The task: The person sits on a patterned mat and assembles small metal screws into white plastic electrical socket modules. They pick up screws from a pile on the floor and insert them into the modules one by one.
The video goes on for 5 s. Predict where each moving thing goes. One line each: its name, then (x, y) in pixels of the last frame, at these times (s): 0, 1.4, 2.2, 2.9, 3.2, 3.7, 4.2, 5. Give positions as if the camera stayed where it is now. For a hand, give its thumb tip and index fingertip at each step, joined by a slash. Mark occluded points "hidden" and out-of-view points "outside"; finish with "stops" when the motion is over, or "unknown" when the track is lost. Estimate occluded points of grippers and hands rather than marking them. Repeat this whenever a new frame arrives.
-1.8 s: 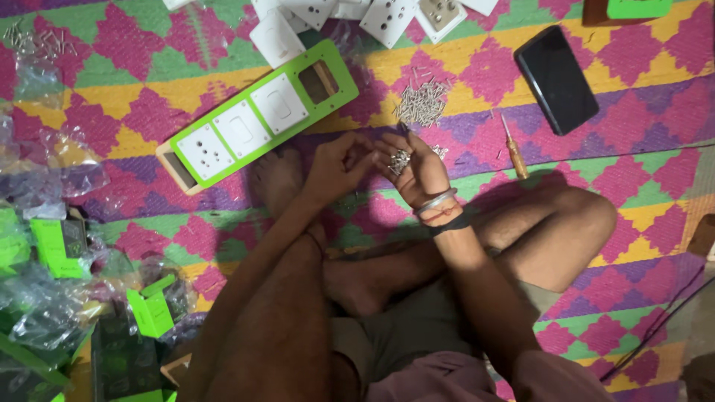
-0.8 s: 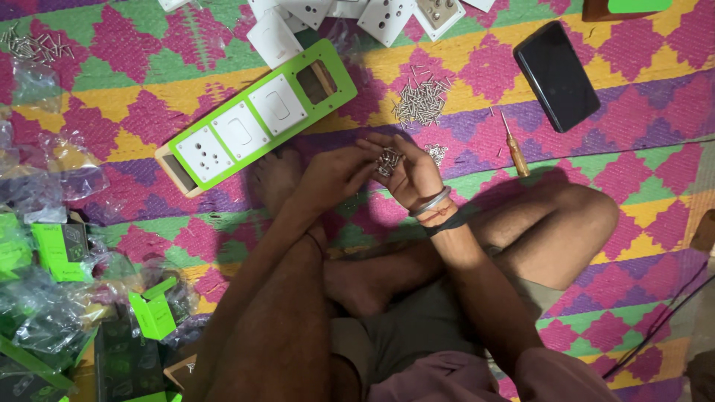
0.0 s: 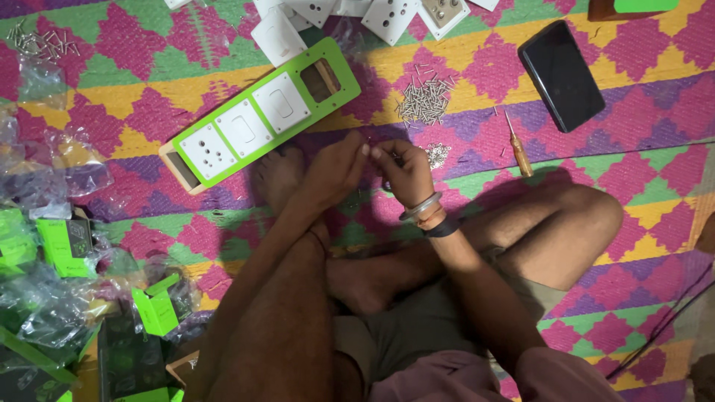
left hand: (365, 150)/(360, 150) (357, 139)/(362, 158) (376, 165)/(384, 149) (370, 156)/(368, 148) (364, 149)/(359, 145) (359, 142)/(361, 144) (356, 141)/(366, 155) (374, 157)/(370, 145)
right hand: (375, 153)/(372, 155) (379, 150)/(373, 154) (405, 132)/(376, 136) (383, 149)/(378, 152) (374, 152)/(370, 155) (375, 155)/(369, 157) (372, 154)/(366, 157) (423, 128)/(391, 135)

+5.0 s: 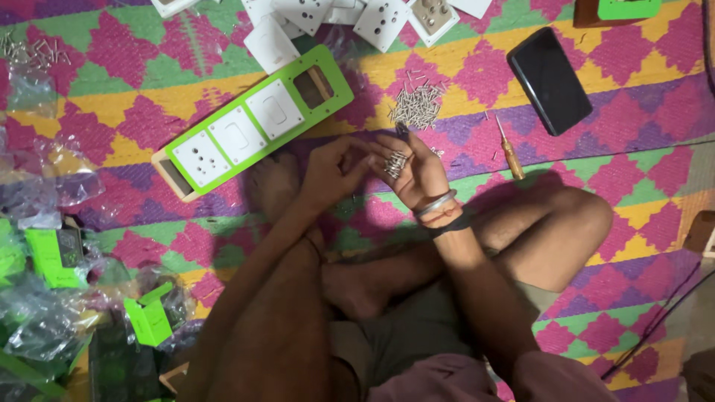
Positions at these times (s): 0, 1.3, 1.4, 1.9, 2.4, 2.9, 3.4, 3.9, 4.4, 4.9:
handful of small metal screws: (394, 165) (388, 182) (386, 181) (385, 177) (384, 173) (383, 169) (375, 178) (377, 184) (377, 176) (377, 178)
left hand: (367, 162)/(363, 151) (362, 158)/(365, 140) (364, 160)/(371, 146) (359, 150)/(354, 160) (349, 141)/(353, 168) (371, 165)/(376, 148) (370, 165)/(371, 148) (372, 176)/(378, 162) (370, 166)/(371, 151) (362, 161)/(361, 152)
right hand: (415, 133)/(384, 140) (377, 160)/(370, 158) (375, 162)/(369, 163) (367, 161)/(365, 162) (368, 163)/(366, 164) (400, 136)/(371, 145) (389, 141)/(367, 150) (385, 144)/(361, 154) (388, 143)/(367, 153) (379, 152)/(367, 157)

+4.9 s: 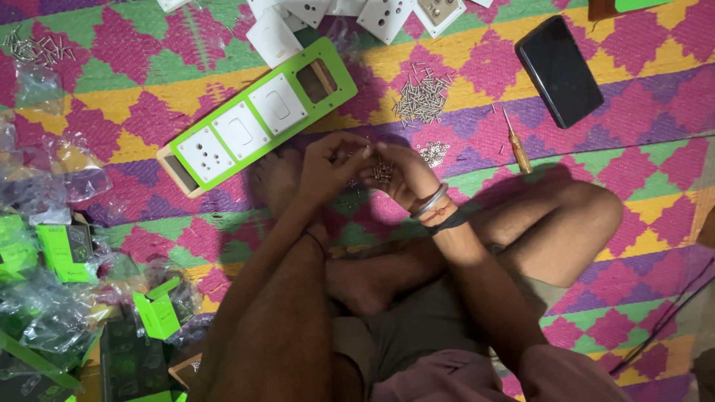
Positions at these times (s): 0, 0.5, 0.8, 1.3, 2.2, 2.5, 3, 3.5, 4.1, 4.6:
handful of small metal screws: (382, 172) hidden hidden hidden (387, 165) (387, 165) (389, 176) (393, 170) (398, 164) (391, 161)
left hand: (367, 155)/(366, 146) (362, 147)/(357, 149) (358, 145)/(360, 150) (355, 140)/(365, 158) (377, 162)/(384, 146) (377, 161)/(380, 147) (369, 156)/(366, 146) (359, 139)/(366, 156) (374, 161)/(372, 147) (378, 163)/(383, 150)
right hand: (384, 145)/(372, 151) (374, 154)/(371, 156) (377, 153)/(371, 157) (371, 155)/(365, 160) (404, 133)/(376, 141) (403, 132)/(376, 139) (382, 149)/(377, 156) (377, 156)/(371, 157) (417, 131)/(396, 143) (408, 127)/(378, 134)

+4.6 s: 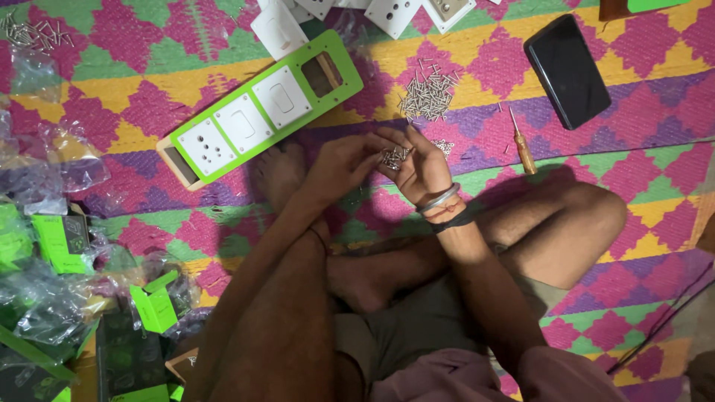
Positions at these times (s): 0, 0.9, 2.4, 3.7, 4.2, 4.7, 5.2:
handful of small metal screws: (393, 157) (389, 174) (388, 162) hidden hidden hidden (406, 160)
left hand: (380, 160)/(385, 147) (367, 148)/(364, 139) (376, 161)/(383, 142) (361, 139)/(358, 150) (359, 136)/(370, 151) (362, 134)/(368, 156) (378, 152)/(373, 146)
right hand: (412, 123)/(381, 130) (384, 147)/(375, 148) (408, 125)/(372, 134) (376, 155)/(371, 157) (375, 150)/(369, 155) (374, 152)/(369, 158) (428, 123)/(396, 133)

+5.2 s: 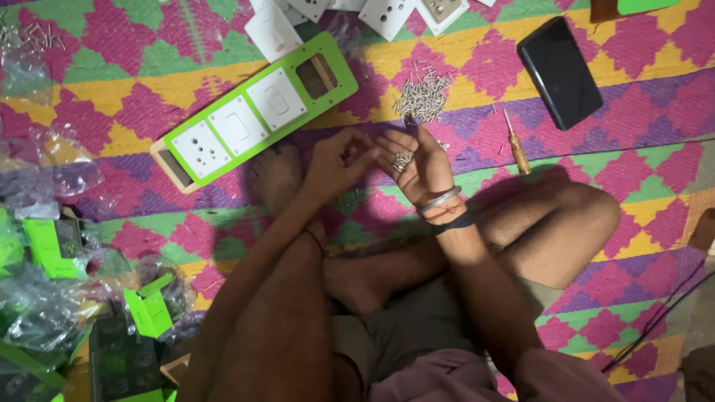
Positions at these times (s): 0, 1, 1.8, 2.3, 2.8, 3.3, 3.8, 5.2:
handful of small metal screws: (401, 161) (386, 173) (394, 168) hidden hidden hidden hidden hidden
left hand: (373, 154)/(368, 147) (367, 152)/(366, 141) (371, 157)/(367, 148) (366, 155)/(364, 148) (358, 142)/(363, 150) (352, 137)/(364, 156) (355, 134)/(363, 162) (369, 154)/(370, 144)
right hand: (423, 124)/(391, 134) (383, 145)/(375, 153) (382, 147)/(376, 154) (379, 151)/(375, 151) (379, 150)/(371, 150) (374, 153)/(368, 154) (377, 152)/(369, 154) (382, 147)/(377, 153)

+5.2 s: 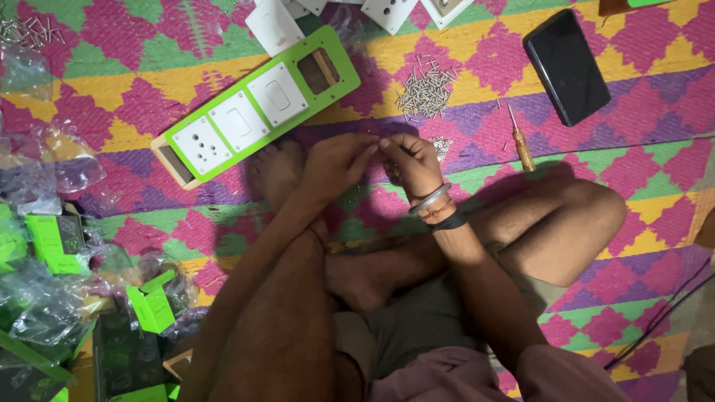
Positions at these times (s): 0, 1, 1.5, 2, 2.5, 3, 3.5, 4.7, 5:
handful of small metal screws: hidden (411, 152) (388, 158) (389, 170) hidden hidden hidden (385, 171) (387, 168)
left hand: (372, 150)/(373, 140) (367, 137)/(367, 152) (380, 157)/(384, 140) (373, 148)/(373, 138) (365, 135)/(359, 144) (360, 136)/(369, 148) (363, 137)/(369, 155) (382, 167)/(389, 150) (375, 155)/(375, 143)
right hand: (384, 143)/(380, 149) (416, 123)/(402, 129) (412, 120)/(372, 132) (386, 142)/(378, 149) (381, 148)/(378, 149) (380, 149)/(374, 152) (375, 149)/(369, 156) (401, 127)/(367, 139) (396, 136)/(372, 145)

